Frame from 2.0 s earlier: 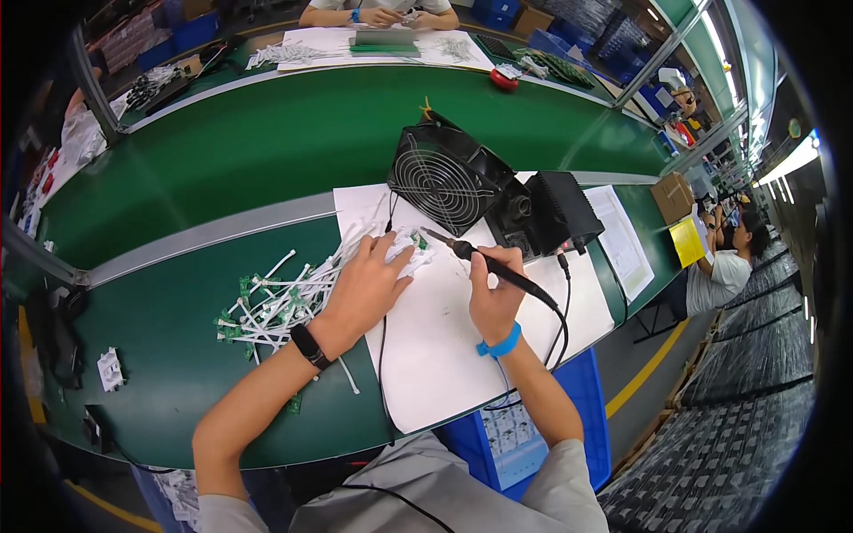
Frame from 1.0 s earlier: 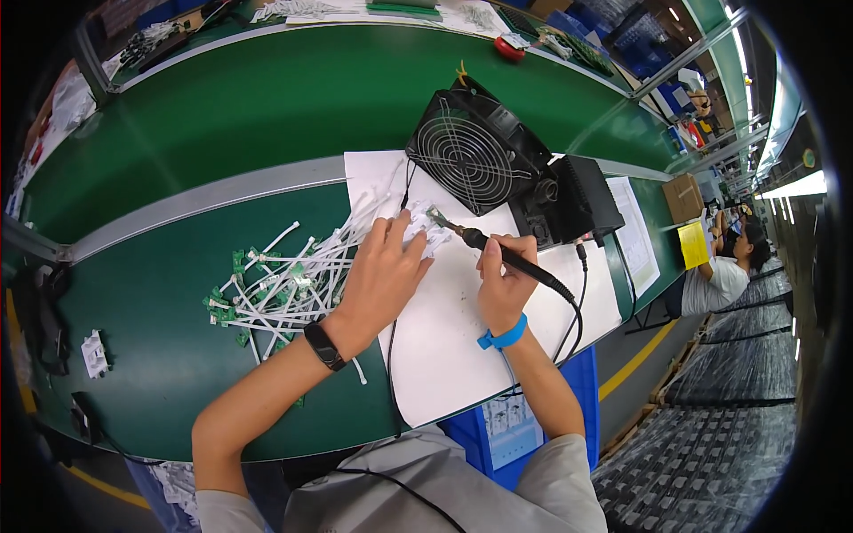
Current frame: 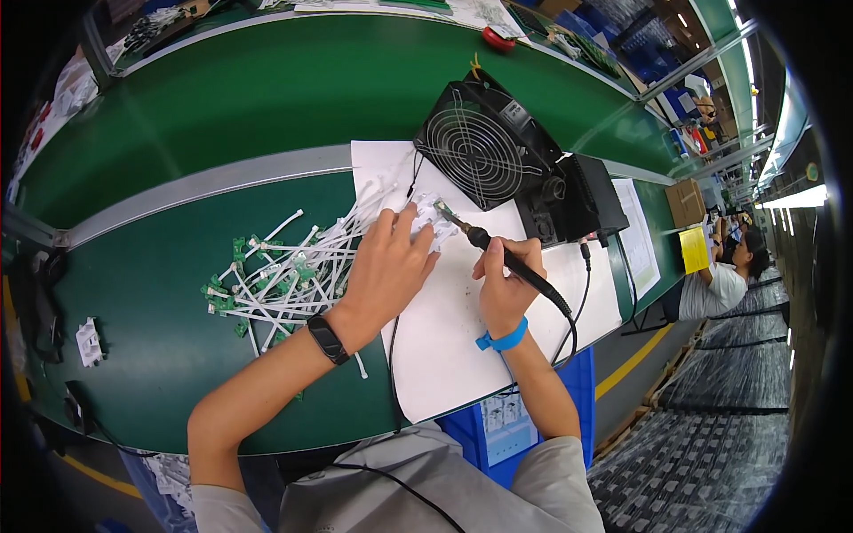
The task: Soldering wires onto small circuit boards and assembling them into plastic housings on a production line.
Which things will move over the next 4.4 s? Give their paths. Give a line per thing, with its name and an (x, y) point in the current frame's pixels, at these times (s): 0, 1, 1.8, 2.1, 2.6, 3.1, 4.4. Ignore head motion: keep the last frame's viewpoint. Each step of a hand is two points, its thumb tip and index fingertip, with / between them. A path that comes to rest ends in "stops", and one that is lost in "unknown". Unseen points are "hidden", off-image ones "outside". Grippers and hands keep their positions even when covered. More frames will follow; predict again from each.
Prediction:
black soldering iron: (501, 253) (515, 261) (593, 213) stops
white plastic housing with circuit board: (429, 220) (428, 224) (430, 223) (428, 222) (426, 229) (271, 131) (56, 209)
left hand: (428, 254)/(426, 229) (430, 256)/(423, 231) (432, 255)/(425, 230) (433, 255)/(426, 228) (429, 255)/(428, 229) (292, 161)/(278, 137) (117, 358)/(86, 312)
right hand: (488, 240)/(494, 246) (513, 244)/(518, 259) (602, 202)/(599, 215) (573, 185)/(572, 193) (473, 366)/(469, 360) unknown

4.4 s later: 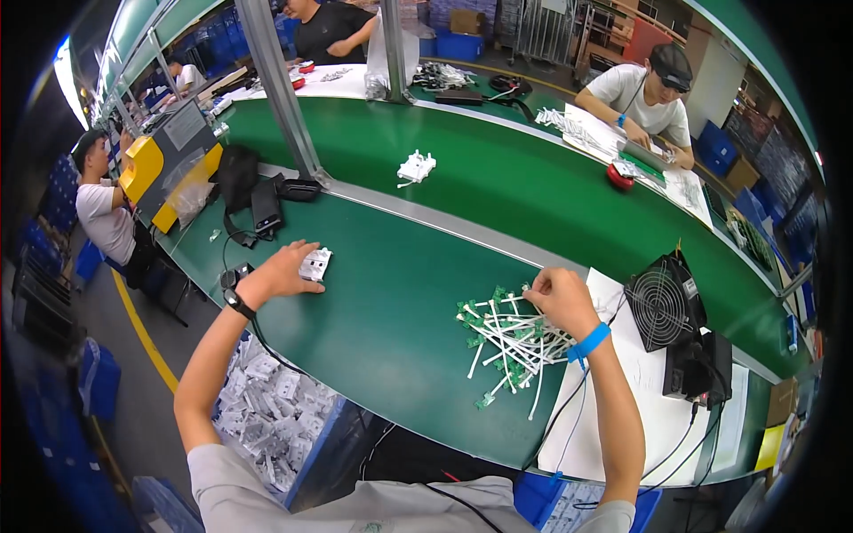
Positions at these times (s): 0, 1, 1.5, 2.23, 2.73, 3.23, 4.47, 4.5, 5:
white plastic housing: (315, 264) (448, 300) (466, 322) (522, 305) (608, 304) (628, 362) (620, 369) stops
small green circuit board with white wire: (525, 292) (475, 302) (481, 318) (546, 301) (623, 310) (632, 364) (624, 371) stops
left hand: (321, 290)/(316, 242) (460, 321)/(454, 267) (472, 339)/(473, 287) (538, 311)/(535, 290) (618, 309)/(606, 291) (624, 364)/(629, 342) (619, 367)/(626, 350) stops
right hand: (529, 294)/(539, 294) (475, 308)/(485, 318) (482, 324)/(490, 330) (560, 307)/(561, 293) (629, 337)/(630, 322) (664, 393)/(662, 382) (703, 360)/(701, 360) stops

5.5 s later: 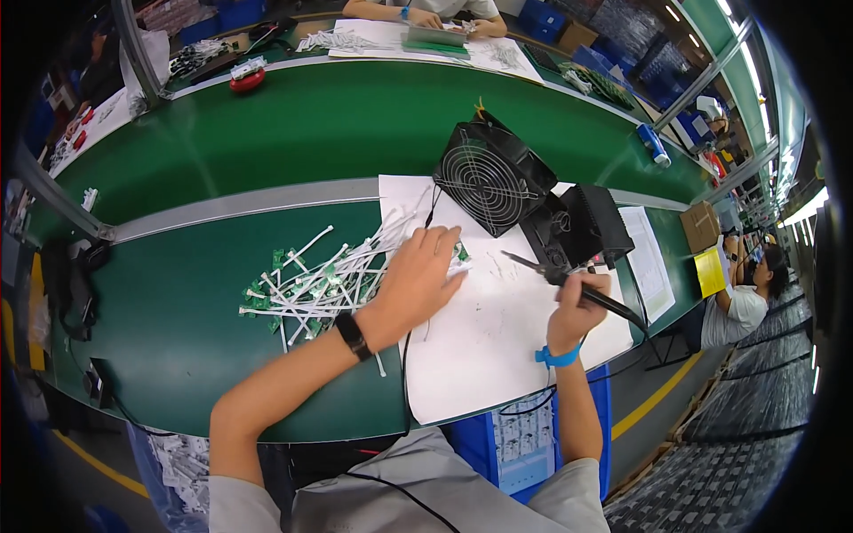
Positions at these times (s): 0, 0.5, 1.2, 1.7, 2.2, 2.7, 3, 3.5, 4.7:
black soldering iron: (566, 281) (535, 265) (530, 267) (537, 270) (529, 281) (529, 281) (529, 283) (544, 276) (519, 281)
white plastic housing: (450, 259) (449, 258) (446, 257) (447, 256) (454, 250) (458, 249) (457, 250) (465, 246) (457, 250)
small green circuit board with white wire: (461, 253) (458, 256) (457, 255) (458, 255) (465, 251) (468, 252) (467, 252) (473, 239) (468, 241)
left hand: (454, 270)/(455, 233) (433, 284)/(452, 253) (434, 284)/(453, 253) (424, 283)/(448, 255) (419, 276)/(446, 253) (420, 276)/(447, 252) (421, 276)/(447, 252) (444, 276)/(453, 249) (453, 293)/(457, 264)
right hand: (568, 271)/(575, 277) (530, 257)/(536, 263) (525, 260)/(530, 268) (532, 261)/(535, 271) (517, 272)/(525, 277) (512, 271)/(521, 276) (512, 272)/(520, 278) (531, 269)/(539, 271) (511, 274)/(521, 284)

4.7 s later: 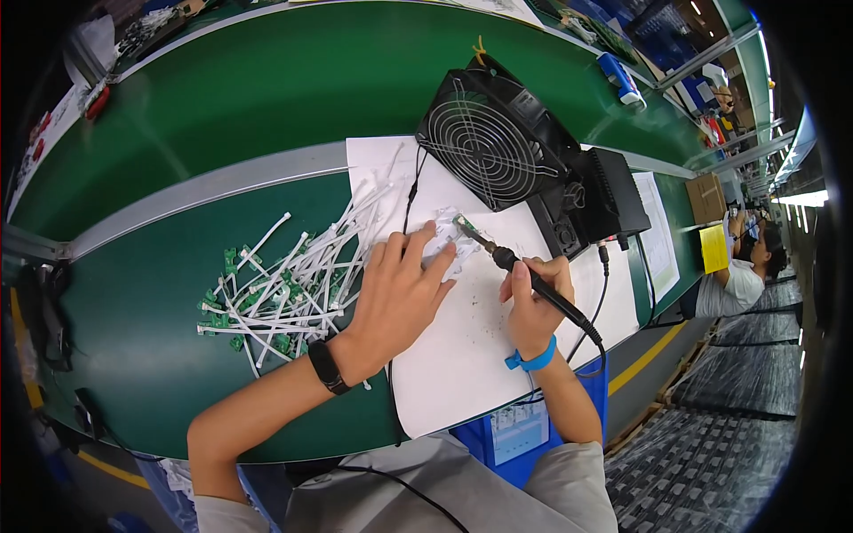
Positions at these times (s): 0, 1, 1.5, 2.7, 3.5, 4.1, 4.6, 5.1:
black soldering iron: (526, 274) (539, 289) (549, 289) (601, 208) hidden hidden hidden hidden
white plastic housing: (450, 240) (452, 237) (453, 235) (480, 183) (244, 39) stops
small green circuit board with white wire: (464, 227) (466, 224) (467, 222) (492, 179) (254, 38) stops
right hand: (515, 261)/(527, 273) (532, 269)/(543, 286) (547, 269)/(554, 287) (603, 236)/(586, 231) (327, 492)/(322, 493) (204, 487)/(205, 485) (185, 417)/(175, 393) (169, 417)/(182, 403)

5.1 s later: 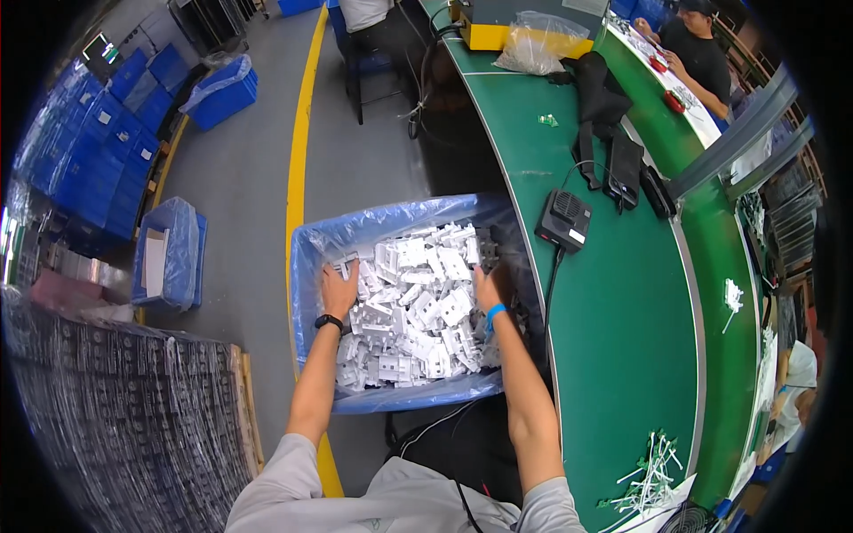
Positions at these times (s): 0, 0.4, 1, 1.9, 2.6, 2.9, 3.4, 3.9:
left hand: (357, 263)/(327, 263) (358, 261)/(326, 258) (350, 267)/(332, 258) (356, 288)/(359, 301) (385, 286)/(362, 287) (355, 284)/(365, 300) (368, 291)/(361, 287) (363, 298)/(357, 292)
right hand: (470, 264)/(477, 277) (462, 269)/(491, 254) (429, 277)/(442, 263) (470, 288)/(481, 283) (450, 280)/(482, 276) (448, 277)/(480, 275) (443, 279)/(473, 273) (435, 286)/(468, 277)

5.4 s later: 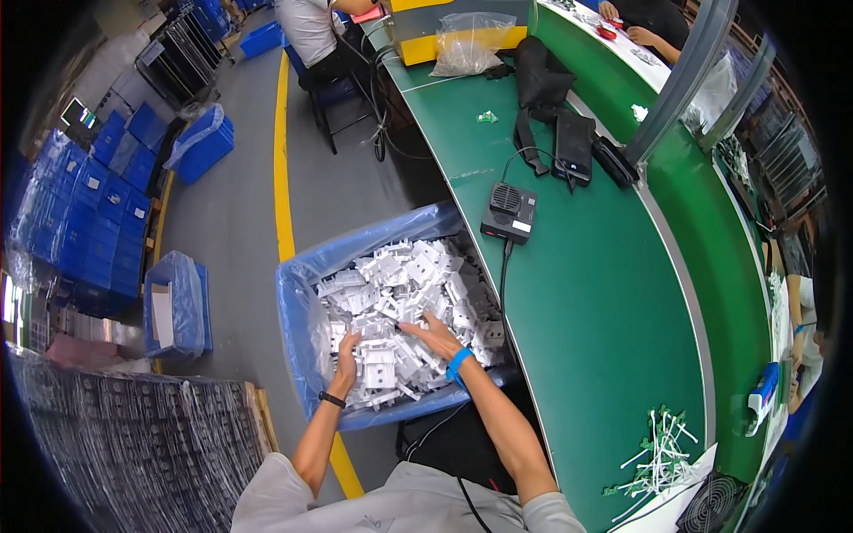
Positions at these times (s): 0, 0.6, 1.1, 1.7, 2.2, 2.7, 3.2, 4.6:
bunch of white plastic housings: (384, 349) (384, 349) (382, 349) (388, 350) (390, 348) (397, 347) (396, 335) (393, 322)
left hand: (354, 334)/(363, 326) (365, 367)/(349, 342) (369, 363)/(354, 346) (371, 356)/(361, 343) (379, 353)/(371, 342) (389, 357)/(371, 330) (389, 359)/(362, 326) (369, 364)/(321, 294)
right hand: (401, 326)/(424, 312) (401, 352)/(432, 316) (393, 346)/(418, 311) (404, 350)/(428, 315) (403, 345)/(427, 318) (410, 348)/(421, 330) (409, 347)/(414, 329) (401, 359)/(412, 313)

